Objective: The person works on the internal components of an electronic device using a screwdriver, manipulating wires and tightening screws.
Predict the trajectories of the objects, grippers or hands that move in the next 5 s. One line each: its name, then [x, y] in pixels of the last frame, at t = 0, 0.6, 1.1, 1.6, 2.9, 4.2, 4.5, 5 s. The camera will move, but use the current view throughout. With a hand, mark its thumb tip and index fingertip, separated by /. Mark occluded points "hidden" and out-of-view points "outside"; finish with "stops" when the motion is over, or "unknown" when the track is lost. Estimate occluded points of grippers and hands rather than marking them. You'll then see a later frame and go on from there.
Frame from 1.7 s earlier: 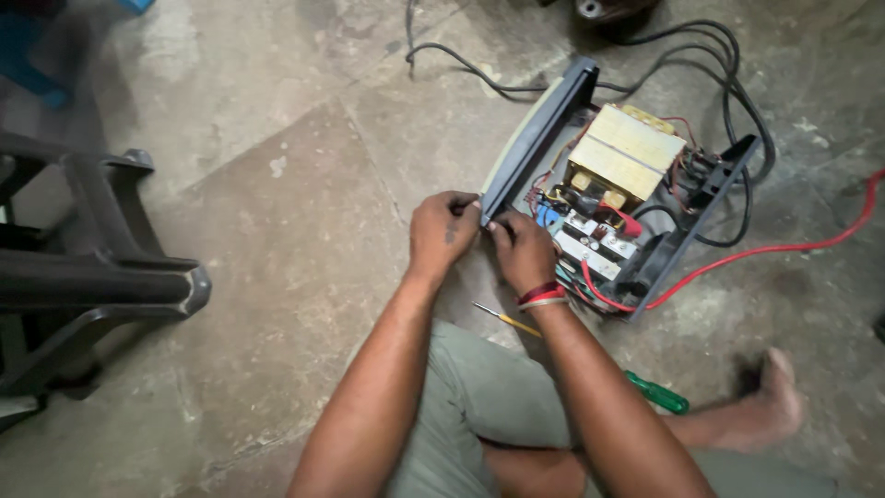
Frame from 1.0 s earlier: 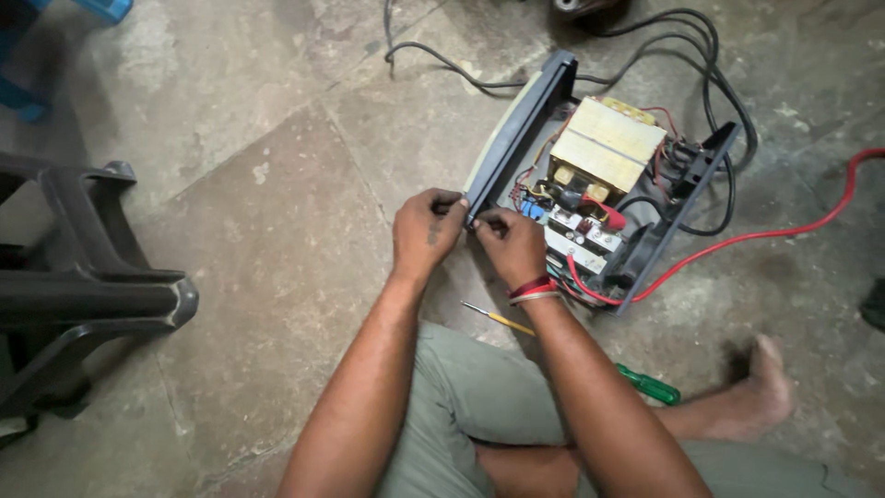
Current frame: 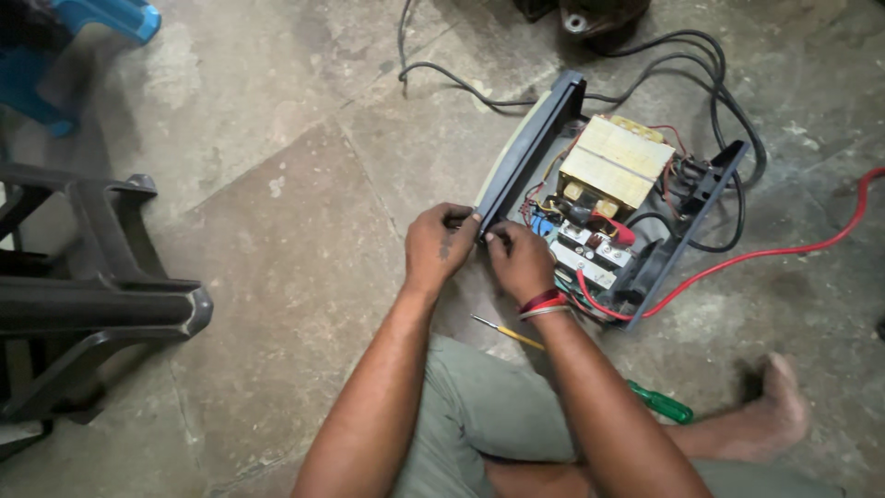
long yellow screwdriver with green handle: [536, 344] [536, 344] [536, 344] [536, 344] [590, 331] [601, 314] [633, 321] [629, 316]
left hand: [474, 216]/[466, 211] [472, 214]/[465, 210] [470, 218]/[466, 211] [470, 224]/[468, 213] [495, 258]/[486, 264] [543, 259]/[561, 259] [550, 251]/[562, 258] [548, 250]/[561, 254]
right hand: [490, 235]/[493, 232] [488, 234]/[493, 235] [491, 235]/[496, 237] [489, 236]/[490, 245] [622, 372]/[615, 344] [618, 343]/[617, 323] [687, 380]/[718, 355] [691, 349]/[695, 367]

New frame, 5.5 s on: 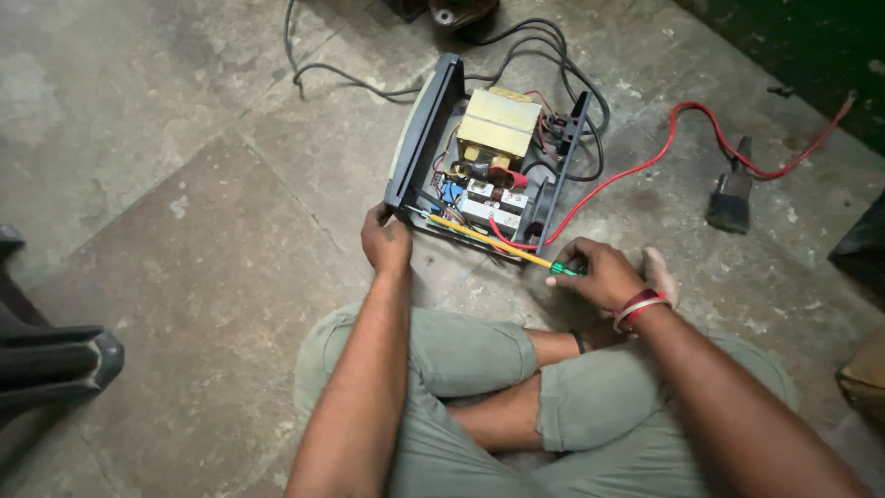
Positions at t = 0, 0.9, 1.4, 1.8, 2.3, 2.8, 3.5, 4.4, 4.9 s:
long yellow screwdriver with green handle: [514, 252] [505, 256] [509, 248] [505, 256] [503, 254] [498, 256] [506, 251] [515, 263] [546, 254]
left hand: [395, 218]/[387, 203] [380, 198]/[390, 206] [379, 197]/[389, 207] [378, 198]/[388, 205] [379, 203]/[385, 197] [379, 201]/[387, 196] [378, 203]/[388, 200] [402, 200]/[390, 200] [404, 211]/[381, 196]
right hand: [551, 279]/[565, 263] [543, 271]/[553, 289] [546, 268]/[559, 262] [543, 265]/[548, 289] [540, 277]/[554, 273] [538, 271]/[549, 293] [538, 274]/[552, 259] [544, 283]/[543, 275] [594, 263]/[588, 258]

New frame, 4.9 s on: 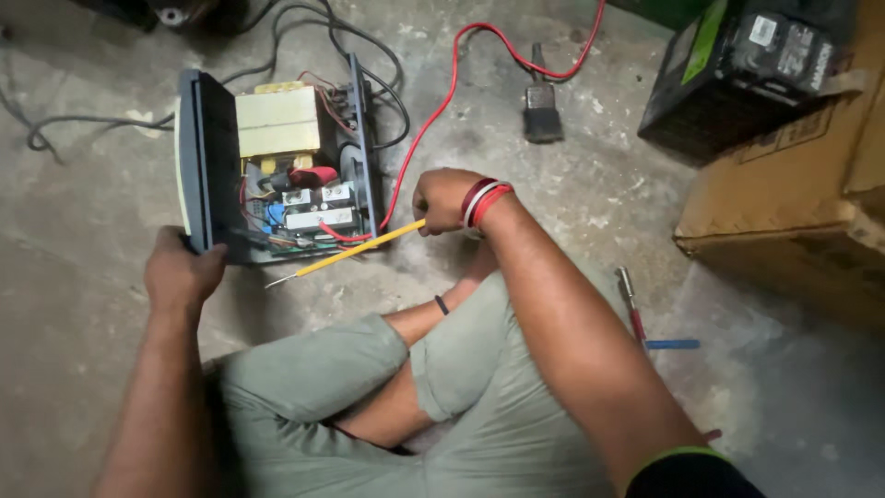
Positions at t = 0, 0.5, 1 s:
open inverter with yellow transformer: [279, 166] [287, 189] [284, 189]
long yellow screwdriver with green handle: [387, 237] [533, 190] [520, 211]
left hand: [222, 247]/[187, 239] [217, 221]/[171, 212] [190, 147]/[167, 134]
right hand: [432, 230]/[427, 225] [562, 228]/[560, 218] [555, 206]/[560, 202]

